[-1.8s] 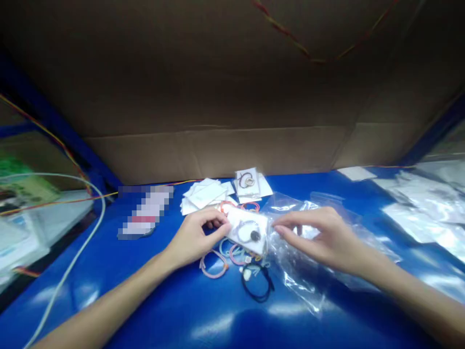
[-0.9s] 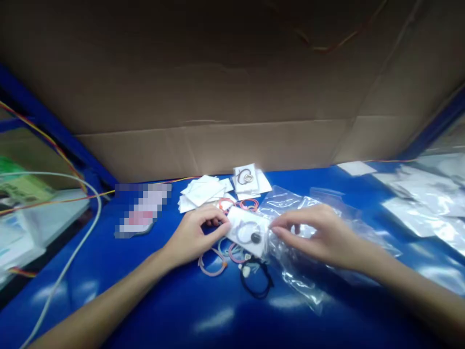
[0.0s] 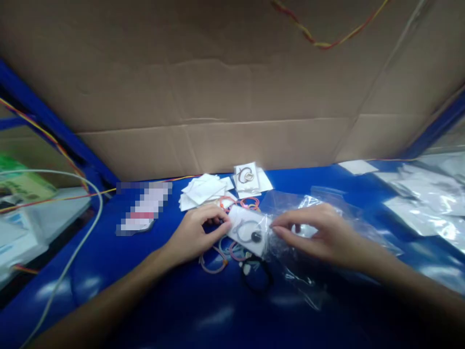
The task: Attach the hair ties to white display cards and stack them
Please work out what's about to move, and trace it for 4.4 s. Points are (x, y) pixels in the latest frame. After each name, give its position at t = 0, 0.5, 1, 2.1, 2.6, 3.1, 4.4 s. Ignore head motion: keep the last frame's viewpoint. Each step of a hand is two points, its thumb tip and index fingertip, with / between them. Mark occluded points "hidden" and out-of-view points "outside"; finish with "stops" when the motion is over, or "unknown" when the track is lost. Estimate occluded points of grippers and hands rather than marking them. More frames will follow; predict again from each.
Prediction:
white display card: (248, 230) (248, 231) (248, 229) (226, 206) (227, 219) (222, 207) (228, 224)
small clear plastic bag: (252, 232) (253, 233) (254, 231) (284, 209) (283, 203) (262, 209) (285, 209)
pale blue hair tie with black charm: (250, 232) (250, 233) (249, 231) (275, 213) (274, 207) (255, 216) hidden
left hand: (232, 224)/(231, 227) (232, 225)/(230, 228) (231, 225)/(231, 228) (210, 205)/(210, 207) (214, 208)/(214, 188) (238, 225)/(238, 224) (239, 238)/(239, 228)
right hand: (278, 231)/(271, 235) (279, 233)/(271, 236) (281, 230)/(273, 231) (306, 188)/(304, 200) (312, 181)/(312, 192) (294, 191)/(292, 204) (297, 187)/(310, 203)

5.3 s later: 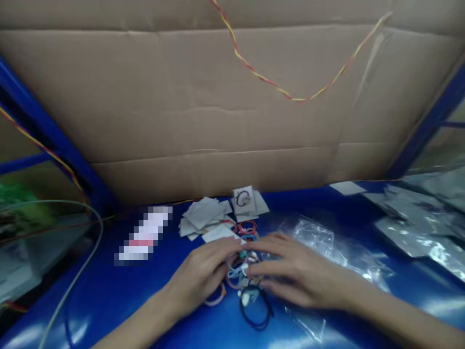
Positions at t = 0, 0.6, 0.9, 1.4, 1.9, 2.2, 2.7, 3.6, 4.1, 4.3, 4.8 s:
pale blue hair tie with black charm: (243, 255) (248, 238) (247, 227) hidden hidden hidden hidden hidden hidden hidden hidden
white display card: (244, 201) (244, 201) (244, 201) (244, 201) (244, 201) (244, 201) (247, 195) (241, 236) (246, 248) (240, 268) (247, 235)
small clear plastic bag: (244, 200) (244, 200) (244, 200) (244, 200) (244, 200) (244, 200) (247, 195) (241, 235) (247, 248) (242, 266) (249, 235)
dark hair tie with square charm: (243, 199) (243, 199) (243, 199) (243, 199) (243, 199) (243, 199) hidden hidden hidden hidden (249, 242)
left hand: (230, 259)/(246, 247) (230, 256)/(241, 242) (212, 252)/(225, 244) (203, 231)/(219, 228) (216, 240)/(222, 227) (220, 238)/(223, 229) (218, 237)/(221, 223) (233, 248)/(231, 223) (221, 258)/(232, 262) (227, 271)/(226, 293) (223, 241)/(209, 252)
right hand: (265, 284)/(246, 279) (274, 260)/(254, 248) (283, 245)/(267, 236) (269, 257)/(259, 251) (260, 250)/(250, 224) (257, 238)/(248, 216) (261, 234)/(254, 199) (270, 241)/(263, 213) (270, 236)/(261, 236) (265, 253)/(254, 248) (269, 234)/(274, 242)

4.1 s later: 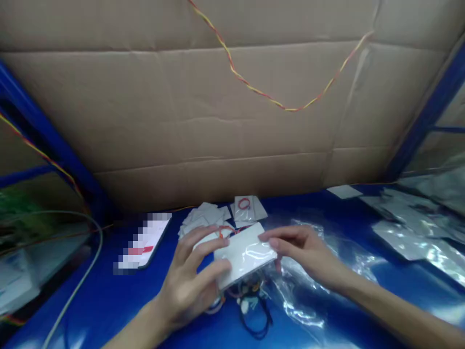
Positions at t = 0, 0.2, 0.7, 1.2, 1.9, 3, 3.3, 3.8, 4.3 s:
white display card: (244, 255) (238, 275) (245, 241) (247, 242) (250, 240) (221, 230) (208, 219) (201, 213) (194, 214)
small clear plastic bag: (246, 255) (240, 273) (247, 241) (249, 242) (255, 240) (269, 223) (273, 222) (276, 218) (287, 202)
dark hair tie with square charm: hidden hidden (247, 248) (247, 245) (253, 241) (224, 236) (219, 272) stops
left hand: (220, 265)/(231, 269) (225, 278)/(224, 300) (222, 248)/(207, 259) (226, 249)/(221, 243) (226, 244)/(226, 246) (206, 226)/(201, 226) (194, 220)/(185, 216) (198, 223)/(196, 213) (203, 230)/(197, 216)
right hand: (267, 242)/(258, 242) (262, 259)/(252, 255) (266, 240)/(271, 247) (267, 241)/(274, 249) (270, 234)/(275, 239) (283, 211)/(281, 214) (287, 207)/(287, 212) (289, 205)/(290, 210) (301, 198)/(303, 187)

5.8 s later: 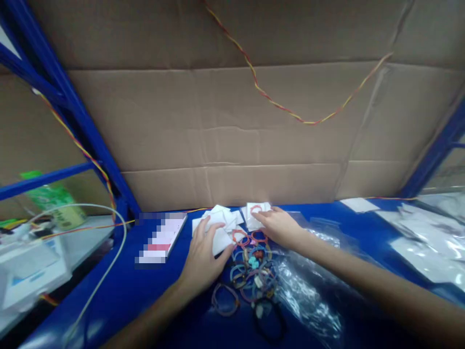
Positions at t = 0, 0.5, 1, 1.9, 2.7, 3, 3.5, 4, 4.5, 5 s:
bagged card with red hair tie: (256, 214) (265, 197) (263, 249) (265, 236) stops
left hand: (229, 244)/(226, 227) (230, 243)/(226, 226) (240, 268)/(260, 266) (235, 244)/(224, 248) (240, 245)/(238, 243) (241, 248)/(242, 240) (243, 251)/(247, 238) (242, 251)/(244, 239) (242, 249)/(244, 239) (242, 247)/(245, 237)
right hand: (257, 229)/(253, 218) (274, 203)/(267, 190) (277, 238)/(267, 230) (280, 237)/(274, 242) (279, 236)/(277, 249) (278, 238)/(284, 257) (278, 236)/(281, 252) (278, 236)/(281, 254) (278, 236)/(279, 251) (277, 239)/(276, 247)

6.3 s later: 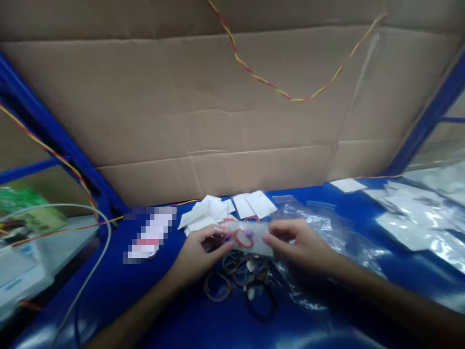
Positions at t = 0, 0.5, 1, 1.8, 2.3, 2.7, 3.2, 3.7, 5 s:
left hand: (235, 243)/(237, 238) (238, 250)/(237, 243) (240, 249)/(238, 245) (239, 248)/(238, 245) (239, 248)/(238, 245) (239, 246)/(238, 242) (232, 237)/(230, 234) (232, 236)/(223, 230) (239, 246)/(240, 230)
right hand: (263, 235)/(265, 252) (263, 238)/(268, 252) (263, 239)/(272, 253) (262, 241)/(268, 253) (263, 241)/(265, 251) (263, 240)/(265, 250) (268, 223)/(271, 235) (269, 220)/(266, 226) (264, 239)/(264, 242)

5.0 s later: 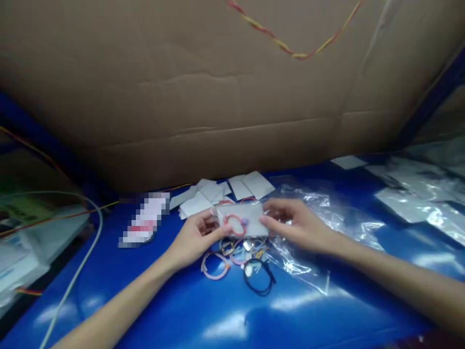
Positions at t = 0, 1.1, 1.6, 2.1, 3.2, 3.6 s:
right hand: (260, 219)/(260, 222) (260, 232)/(269, 243) (259, 232)/(262, 242) (258, 231)/(265, 243) (259, 231)/(265, 242) (260, 227)/(266, 240)

